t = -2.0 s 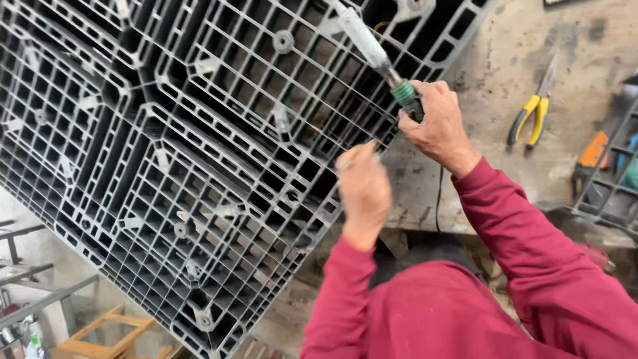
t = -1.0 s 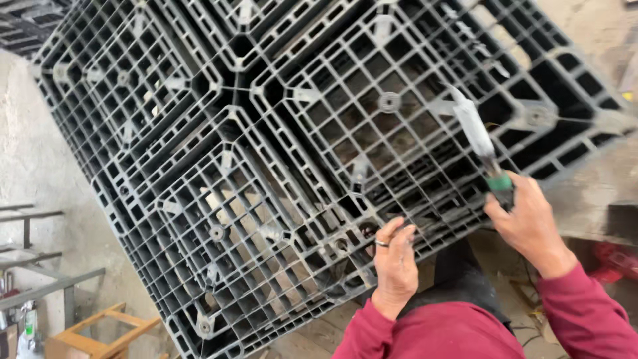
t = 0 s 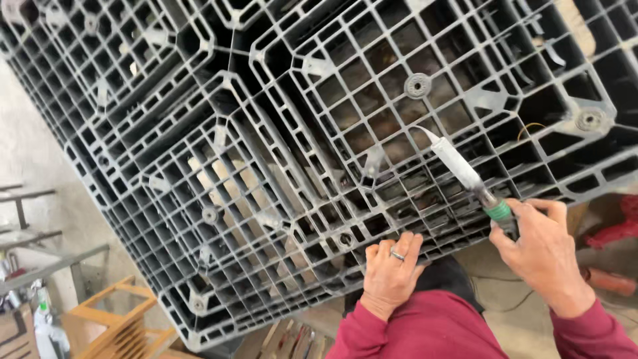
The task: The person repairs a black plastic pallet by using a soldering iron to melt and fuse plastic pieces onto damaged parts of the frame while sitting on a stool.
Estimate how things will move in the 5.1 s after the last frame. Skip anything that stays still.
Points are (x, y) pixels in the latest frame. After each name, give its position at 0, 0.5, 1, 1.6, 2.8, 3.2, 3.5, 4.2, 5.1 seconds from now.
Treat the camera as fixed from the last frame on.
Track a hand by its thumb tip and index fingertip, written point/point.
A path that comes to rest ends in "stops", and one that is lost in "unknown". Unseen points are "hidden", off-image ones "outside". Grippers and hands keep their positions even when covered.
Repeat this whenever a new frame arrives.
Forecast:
black plastic pallet: (244, 100) (267, 112) (305, 131) (299, 202) (339, 244) stops
soldering iron with green collar: (477, 187) (448, 220) (452, 219) (429, 231) (424, 298) (423, 290) stops
left hand: (423, 269)/(418, 235) (371, 276)/(374, 247) (382, 273)/(378, 239) (379, 256)/(349, 239) (404, 247)/(408, 245) (397, 256)/(396, 254) (386, 259)/(385, 252) (388, 255)/(385, 249) (391, 252)/(390, 249)
right hand: (493, 231)/(501, 205) (457, 262)/(464, 240) (454, 258)/(469, 236) (423, 256)/(433, 250) (408, 315)/(425, 307) (422, 310)/(437, 298) (419, 307)/(433, 296) (427, 306)/(438, 293) (422, 309)/(435, 298)

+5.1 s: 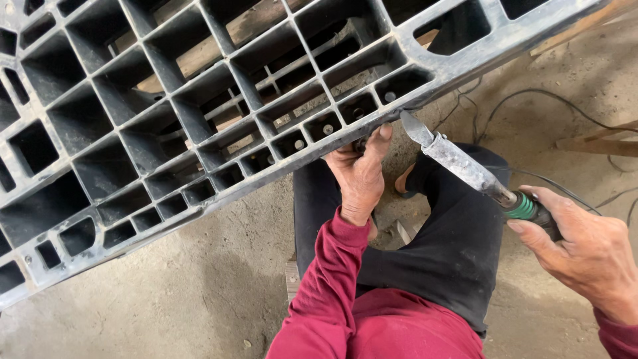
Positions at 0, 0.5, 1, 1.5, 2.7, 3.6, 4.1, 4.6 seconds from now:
soldering iron with green collar: (491, 186) (496, 181) (495, 183) (491, 183) (500, 166) (498, 168) (509, 153) (511, 153)
small crumpled gray rag: (360, 146) (359, 149) hidden hidden hidden (382, 136) (376, 151) (371, 165)
left hand: (387, 129)/(381, 125) (382, 136)/(383, 137) (389, 135)/(353, 108) (388, 122)/(317, 88) (387, 117)/(383, 105) (374, 115)/(388, 112) (380, 118)/(388, 114) (392, 134)/(383, 142)
right hand: (511, 224)/(529, 189) (515, 213)/(539, 178) (512, 215)/(537, 173) (508, 214)/(526, 189) (507, 197)/(531, 167) (511, 197)/(530, 170) (523, 180)/(543, 150) (523, 176)/(543, 146)

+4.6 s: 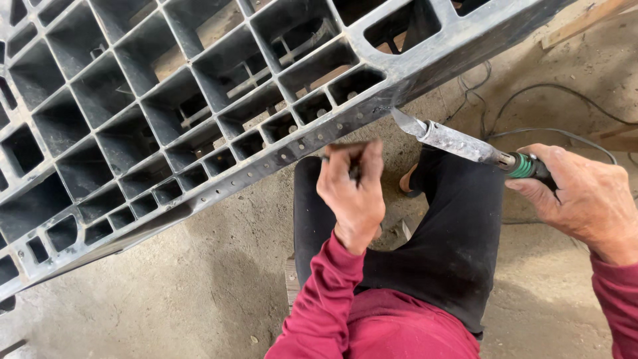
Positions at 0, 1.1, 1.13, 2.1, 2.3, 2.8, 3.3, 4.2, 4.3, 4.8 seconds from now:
soldering iron with green collar: (495, 158) (478, 187) (478, 188) (464, 187) (458, 202) (456, 205) (405, 190) (412, 199) stops
left hand: (372, 142)/(366, 150) (380, 135)/(329, 110) (380, 134)/(330, 111) (380, 134)/(339, 113) (376, 151)/(347, 127) (380, 142)/(346, 122) (326, 139)/(269, 105) (305, 142)/(262, 116) (305, 146)/(263, 118) (312, 145)/(265, 123)
right hand: (507, 181)/(527, 150) (492, 212)/(508, 189) (492, 212)/(508, 189) (476, 214)/(489, 189) (470, 228)/(481, 204) (463, 230)/(481, 206) (420, 219)/(435, 196) (422, 222)/(436, 203) (423, 221)/(437, 202) (421, 226)/(429, 208)

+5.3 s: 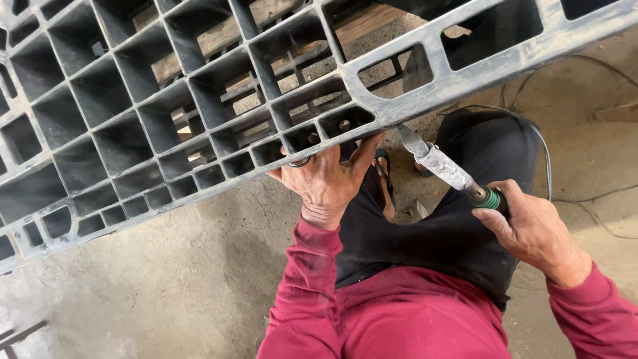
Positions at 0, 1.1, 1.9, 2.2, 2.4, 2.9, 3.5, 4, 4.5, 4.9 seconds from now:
soldering iron with green collar: (469, 185) (476, 203) (493, 201) (493, 201) (502, 201) (519, 200) (530, 187) (545, 188) (552, 199) (509, 226)
left hand: (381, 137)/(333, 110) (356, 143)/(343, 128) (359, 143)/(347, 127) (362, 152)/(342, 129) (340, 167)/(336, 133) (388, 155)/(385, 143) (400, 163)/(387, 148) (405, 165)/(384, 139) (405, 160)/(387, 140) (395, 160)/(382, 138)
right hand: (478, 211)/(491, 189) (496, 249)/(475, 230) (513, 248)/(517, 216) (515, 248)/(517, 213) (520, 244)/(524, 205) (543, 239)/(550, 192) (566, 228)/(568, 180) (584, 229)/(585, 182) (588, 244)/(589, 196) (529, 271)/(535, 229)

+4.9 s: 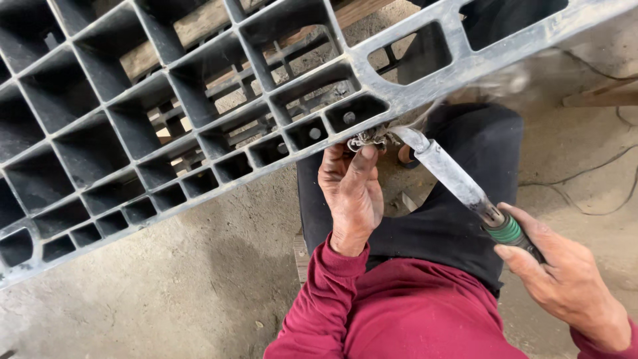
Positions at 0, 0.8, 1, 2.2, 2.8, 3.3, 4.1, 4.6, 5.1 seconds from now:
soldering iron with green collar: (482, 206) (467, 210) (468, 213) (470, 219) (479, 223) (477, 231) (540, 231) (515, 221) (460, 211)
small crumpled gray rag: (369, 140) (376, 142) (376, 143) (380, 144) (387, 142) (390, 146) (397, 155) (431, 158) (412, 138)
left hand: (368, 151)/(354, 129) (374, 152)/(357, 135) (376, 152)/(358, 134) (376, 155)/(360, 141) (377, 150)/(362, 138) (380, 158)/(364, 146) (407, 182)/(420, 163) (430, 166)/(442, 150) (391, 143)/(387, 131)
right hand: (503, 249)/(507, 208) (483, 259)/(488, 219) (489, 268)/(488, 229) (479, 270)/(505, 223) (499, 276)/(513, 231) (505, 288)/(496, 254) (505, 281)/(516, 243) (502, 259)/(496, 230) (460, 247)/(454, 227)

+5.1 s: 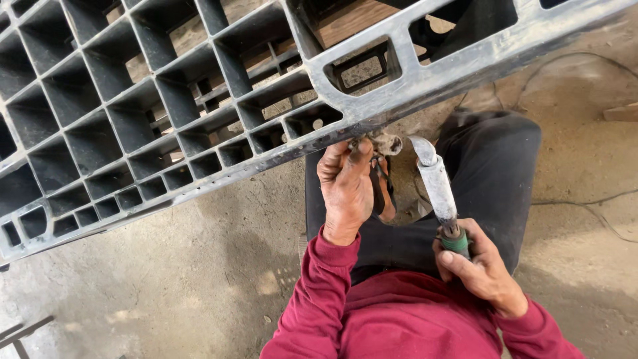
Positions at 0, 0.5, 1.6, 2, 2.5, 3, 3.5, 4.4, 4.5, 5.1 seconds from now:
soldering iron with green collar: (447, 217) (420, 204) (420, 202) (416, 206) (418, 203) (462, 209) (500, 200) (489, 211) (486, 208) (452, 212)
small crumpled gray rag: (382, 145) (356, 170) (360, 175) (359, 178) (359, 176) (351, 174) (361, 177) (384, 185) (393, 198) (430, 246)
left hand: (362, 150)/(356, 138) (331, 150)/(342, 139) (340, 158)/(334, 140) (342, 165)/(336, 146) (342, 165)/(335, 150) (341, 158)/(331, 145) (342, 164)/(341, 153) (367, 169)/(365, 158) (385, 176)/(387, 168) (475, 261)/(461, 246)
right hand: (443, 254)/(442, 233) (418, 231)/(416, 221) (419, 228)/(412, 221) (416, 231)/(409, 224) (415, 227)/(410, 220) (465, 238)/(468, 212) (521, 232)/(536, 194) (510, 255)/(512, 212) (502, 252)/(506, 210) (474, 252)/(507, 221)

